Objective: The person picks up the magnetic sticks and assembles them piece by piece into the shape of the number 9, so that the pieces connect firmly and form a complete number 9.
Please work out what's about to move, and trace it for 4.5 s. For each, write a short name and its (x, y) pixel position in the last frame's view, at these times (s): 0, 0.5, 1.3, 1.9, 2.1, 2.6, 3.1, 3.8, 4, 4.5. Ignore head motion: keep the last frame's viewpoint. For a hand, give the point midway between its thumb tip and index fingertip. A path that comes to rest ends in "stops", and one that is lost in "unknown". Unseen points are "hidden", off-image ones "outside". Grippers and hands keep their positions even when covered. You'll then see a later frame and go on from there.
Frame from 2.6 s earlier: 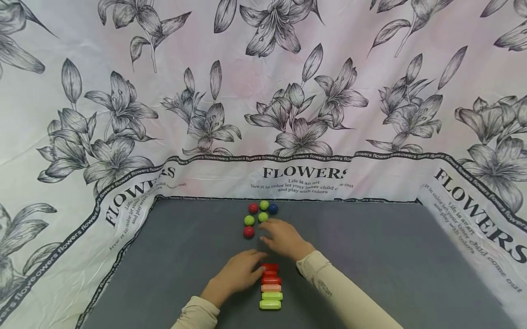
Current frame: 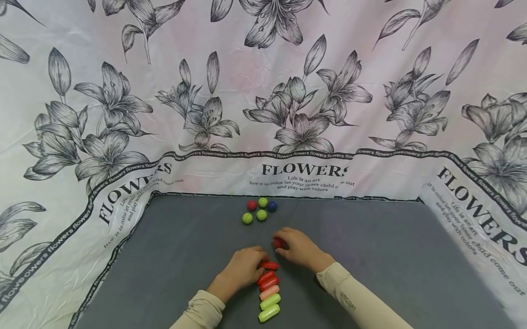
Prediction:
red magnetic ball: (278, 243) (283, 250) (282, 255) stops
left hand: (270, 265) (269, 261) (270, 259) (271, 258) (272, 258) (272, 258) (272, 247) (257, 216) stops
right hand: (278, 243) (283, 249) (281, 255) (280, 258) stops

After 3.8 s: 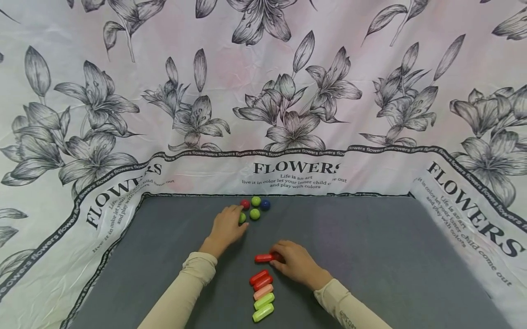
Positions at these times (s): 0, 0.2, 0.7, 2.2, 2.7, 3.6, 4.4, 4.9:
red magnetic stick: (263, 259) (263, 258) (263, 258) (264, 258) (264, 258) (266, 251) stops
green magnetic ball: (242, 218) (242, 218) (241, 217) (241, 220) (243, 222) (250, 242) (252, 245) (252, 246)
left hand: (250, 215) (249, 213) (250, 213) (249, 219) (252, 222) (260, 241) (262, 245) (262, 246)

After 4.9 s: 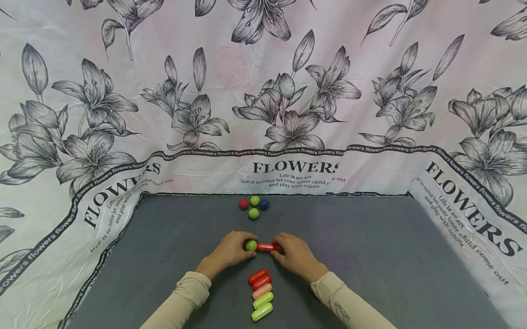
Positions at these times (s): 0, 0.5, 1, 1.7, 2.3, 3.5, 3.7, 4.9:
red magnetic stick: (258, 277) (258, 277) (258, 277) (260, 275) (262, 274) (258, 270) (257, 267) (247, 256)
left hand: (261, 245) (261, 246) (262, 240) (270, 265) (270, 269) (267, 269) (264, 265) (252, 250)

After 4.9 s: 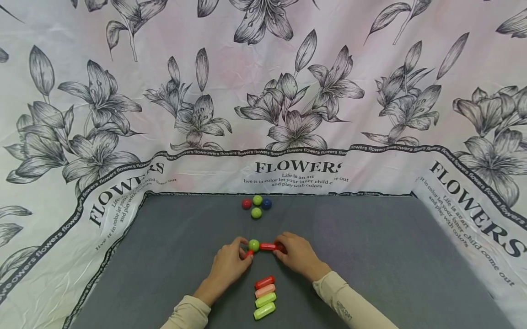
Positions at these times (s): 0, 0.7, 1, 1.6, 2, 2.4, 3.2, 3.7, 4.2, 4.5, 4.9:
green magnetic ball: (256, 212) (256, 212) (256, 212) (256, 212) (256, 212) (257, 212) (256, 214) (250, 214) (241, 236) (234, 243) (228, 256)
left hand: (254, 249) (256, 249) (257, 249) (258, 213) (261, 206) (264, 209) (265, 212) (259, 213) (249, 233) (243, 240) (238, 252)
right hand: (277, 248) (278, 248) (278, 248) (278, 248) (278, 248) (278, 248) (278, 248) (278, 248) (278, 248) (276, 249) (262, 250)

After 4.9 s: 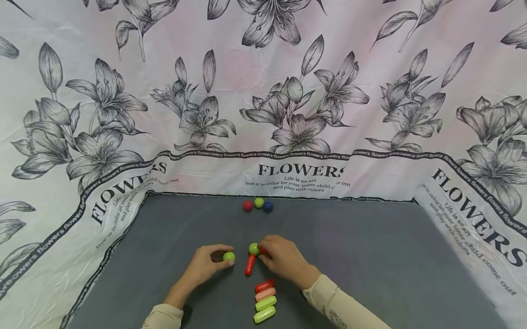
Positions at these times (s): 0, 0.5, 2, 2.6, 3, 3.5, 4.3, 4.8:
green magnetic ball: (229, 258) (223, 264) (233, 275) (238, 277) (242, 276) (242, 276) (245, 276) (248, 275)
left hand: (239, 254) (234, 261) (244, 274) (247, 269) (250, 267) (250, 267) (253, 267) (257, 265)
right hand: (264, 253) (254, 264) (252, 264) (253, 263) (254, 265) (251, 266) (278, 243) (284, 248)

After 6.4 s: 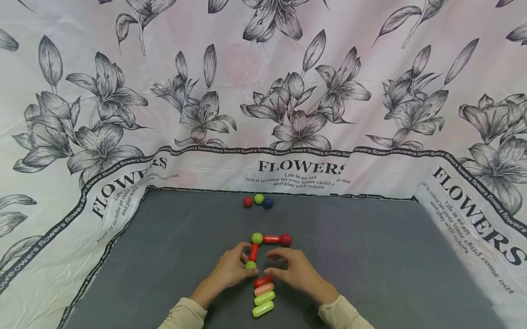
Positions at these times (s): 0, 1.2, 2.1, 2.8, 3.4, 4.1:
red magnetic stick: (263, 281) (263, 280) (266, 276) (272, 270) (271, 268) hidden
right hand: (269, 262) (263, 274) (270, 275) (276, 270) (274, 268) unknown

